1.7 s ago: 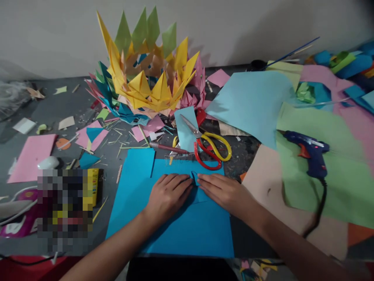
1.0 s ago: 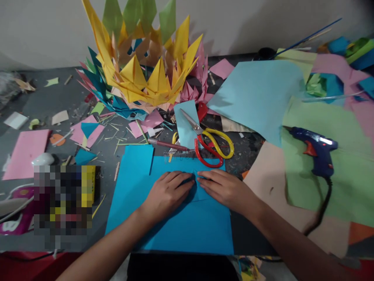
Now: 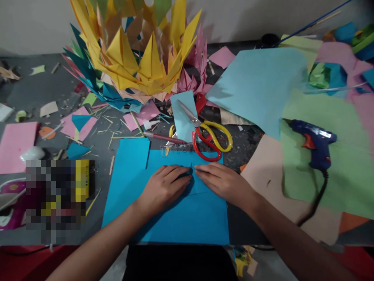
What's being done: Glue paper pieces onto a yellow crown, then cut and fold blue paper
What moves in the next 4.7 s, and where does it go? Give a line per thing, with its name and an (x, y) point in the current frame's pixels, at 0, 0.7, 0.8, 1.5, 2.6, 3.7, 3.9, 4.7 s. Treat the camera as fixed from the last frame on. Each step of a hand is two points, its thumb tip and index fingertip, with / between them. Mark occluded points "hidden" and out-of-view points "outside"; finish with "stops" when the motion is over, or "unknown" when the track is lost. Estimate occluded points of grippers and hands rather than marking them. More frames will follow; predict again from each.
left hand: (187, 182)/(190, 179) (187, 182)/(191, 180) (186, 182)/(190, 180) (189, 182)/(191, 180) (203, 221)/(193, 177) (187, 183)/(189, 178) (186, 183)/(189, 179) (186, 192)/(190, 186)
right hand: (203, 179)/(194, 173) (202, 180)/(191, 172) (202, 180)/(191, 172) (202, 181)/(192, 173) (200, 178)/(192, 167) (199, 181)/(199, 182) (198, 176)/(200, 180) (198, 173)/(203, 180)

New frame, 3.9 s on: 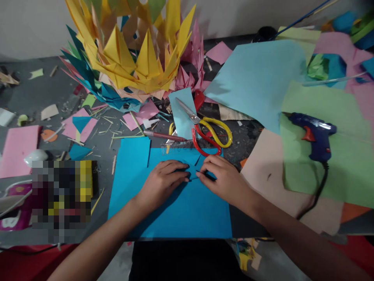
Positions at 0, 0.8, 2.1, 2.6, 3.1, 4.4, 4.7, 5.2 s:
left hand: (188, 180)/(190, 175) (187, 188)/(192, 182) (188, 181)/(190, 176) (196, 181)/(194, 170) (198, 177)/(195, 164) (199, 176)/(197, 156) stops
right hand: (199, 172)/(201, 176) (199, 169)/(204, 176) (206, 168)/(209, 162) (204, 163)/(206, 165) (202, 174)/(200, 164) (203, 174)/(197, 169) stops

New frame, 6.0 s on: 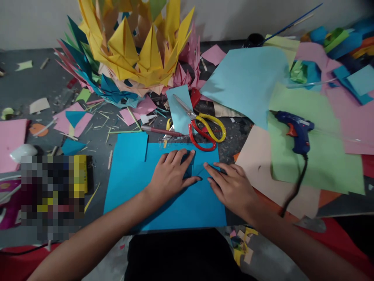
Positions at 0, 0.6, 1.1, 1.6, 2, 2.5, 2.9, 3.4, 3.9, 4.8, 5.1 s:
small folded blue paper: (198, 164) (198, 163) (198, 164) (194, 164) (197, 165) (201, 169) (201, 167) (201, 166) (201, 170) (197, 169) (201, 178)
left hand: (199, 176)/(194, 152) (197, 173)/(196, 153) (196, 176)/(192, 155) (195, 176)/(191, 168) (192, 171)/(194, 163) (199, 177)/(198, 174) (198, 176)/(199, 175) (198, 179)/(198, 177) (192, 187)/(200, 177) (186, 172)/(187, 170) (198, 174)/(199, 178)
right hand: (211, 177)/(202, 166) (203, 182)/(196, 170) (210, 178)/(202, 169) (197, 171)/(196, 169) (205, 177)/(198, 177) (204, 174)/(206, 176) (203, 170)/(208, 175) (204, 170)/(209, 176) (208, 173)/(211, 174) (203, 178)/(200, 175) (195, 183)/(196, 172)

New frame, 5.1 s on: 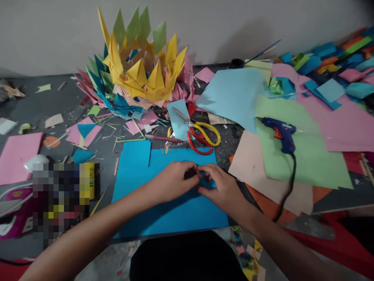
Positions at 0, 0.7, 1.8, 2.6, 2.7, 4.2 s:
left hand: (199, 175)/(199, 179) (188, 171)/(191, 171) (194, 171)/(193, 167) (193, 170)/(193, 168) (192, 170)/(193, 168) (183, 179)/(193, 166)
right hand: (196, 183)/(196, 173) (197, 168)/(198, 165) (200, 166)/(198, 165) (207, 170)/(199, 170) (208, 171)/(198, 170) (208, 182)/(204, 167)

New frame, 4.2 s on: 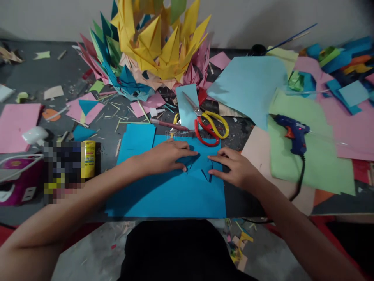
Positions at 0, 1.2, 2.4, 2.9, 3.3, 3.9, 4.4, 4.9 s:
small folded blue paper: (200, 165) (207, 162) (205, 160) (206, 157) (206, 160) (204, 165) (202, 163) (202, 163)
left hand: (185, 168)/(196, 156) (207, 175)/(204, 173) (202, 184)/(207, 175) (199, 174)/(206, 164) (200, 160)/(202, 149) (195, 161)/(197, 153) (191, 159)/(194, 159) (191, 160)/(193, 158)
right hand: (211, 172)/(207, 158) (213, 169)/(213, 171) (214, 165)/(213, 166) (214, 164)/(209, 168) (202, 170)/(200, 159) (205, 156)/(205, 161) (204, 154)/(201, 153) (207, 153)/(199, 153)

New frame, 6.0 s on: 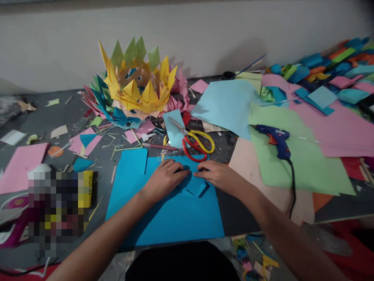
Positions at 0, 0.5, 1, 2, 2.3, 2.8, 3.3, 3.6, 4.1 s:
right hand: (200, 175)/(192, 175) (201, 177)/(192, 175) (201, 177)/(195, 177) (202, 179)/(196, 179) (201, 180)/(197, 179) (205, 178)/(208, 186) (203, 177)/(202, 179) (197, 181)/(191, 175) (201, 180)/(204, 183)

